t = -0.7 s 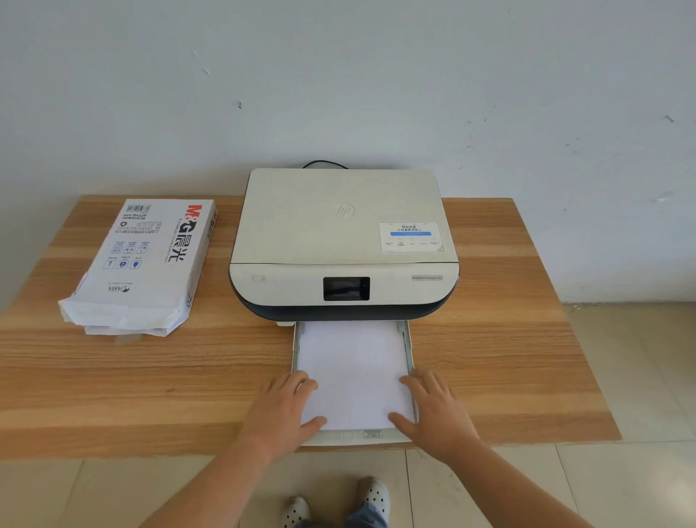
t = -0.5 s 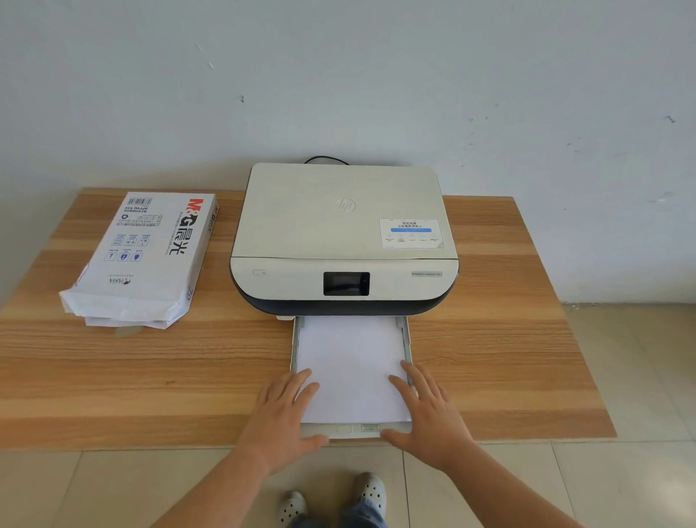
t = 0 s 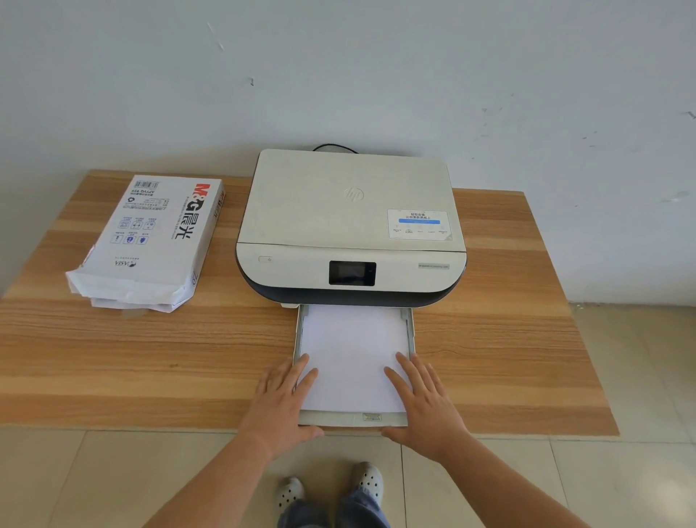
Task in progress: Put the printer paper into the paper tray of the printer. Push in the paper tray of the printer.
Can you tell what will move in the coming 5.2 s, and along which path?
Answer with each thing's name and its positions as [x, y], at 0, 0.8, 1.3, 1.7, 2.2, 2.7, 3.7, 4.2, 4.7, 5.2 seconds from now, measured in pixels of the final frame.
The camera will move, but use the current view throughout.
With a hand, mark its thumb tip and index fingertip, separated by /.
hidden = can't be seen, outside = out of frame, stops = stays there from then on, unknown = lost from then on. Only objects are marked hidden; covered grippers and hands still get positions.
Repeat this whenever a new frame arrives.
printer paper tray with white paper: [355, 367] [355, 364] [353, 355] [354, 355] [353, 349] [354, 342] [353, 322] [354, 315] [354, 313] [353, 310]
left hand: [326, 422]/[315, 360] [323, 416]/[313, 356] [322, 402]/[310, 347] [330, 400]/[319, 342] [329, 389]/[318, 327] [329, 380]/[319, 315] [325, 344]/[318, 281] [327, 330]/[316, 269] [323, 329]/[315, 267] [320, 321]/[316, 266]
right hand: [381, 435]/[391, 376] [378, 424]/[388, 370] [382, 402]/[389, 348] [382, 409]/[387, 358] [378, 397]/[385, 344] [379, 381]/[386, 322] [382, 344]/[391, 283] [382, 332]/[390, 272] [383, 329]/[392, 271] [384, 323]/[391, 271]

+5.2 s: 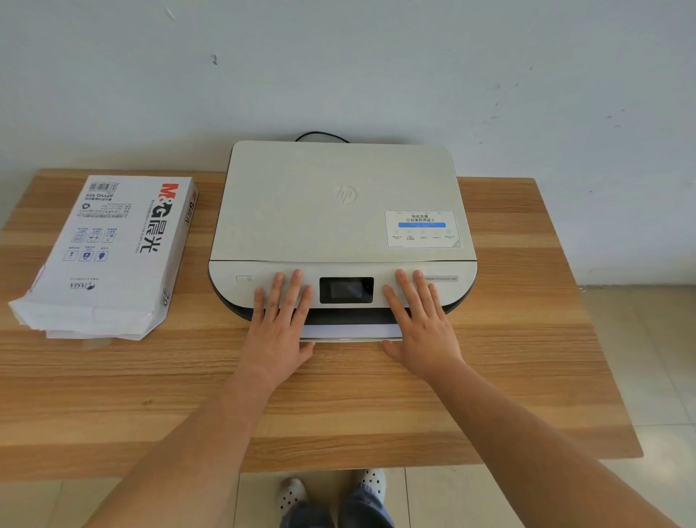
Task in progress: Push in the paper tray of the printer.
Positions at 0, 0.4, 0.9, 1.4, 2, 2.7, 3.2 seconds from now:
left hand: [311, 345]/[304, 284] [308, 343]/[304, 285] [304, 335]/[304, 284] [306, 329]/[306, 282] [306, 329]/[304, 281] [326, 337]/[309, 282] [348, 356]/[324, 289]
right hand: [385, 344]/[391, 285] [385, 339]/[391, 285] [385, 330]/[391, 284] [388, 325]/[389, 285] [389, 326]/[390, 285] [373, 338]/[388, 285] [391, 342]/[398, 279]

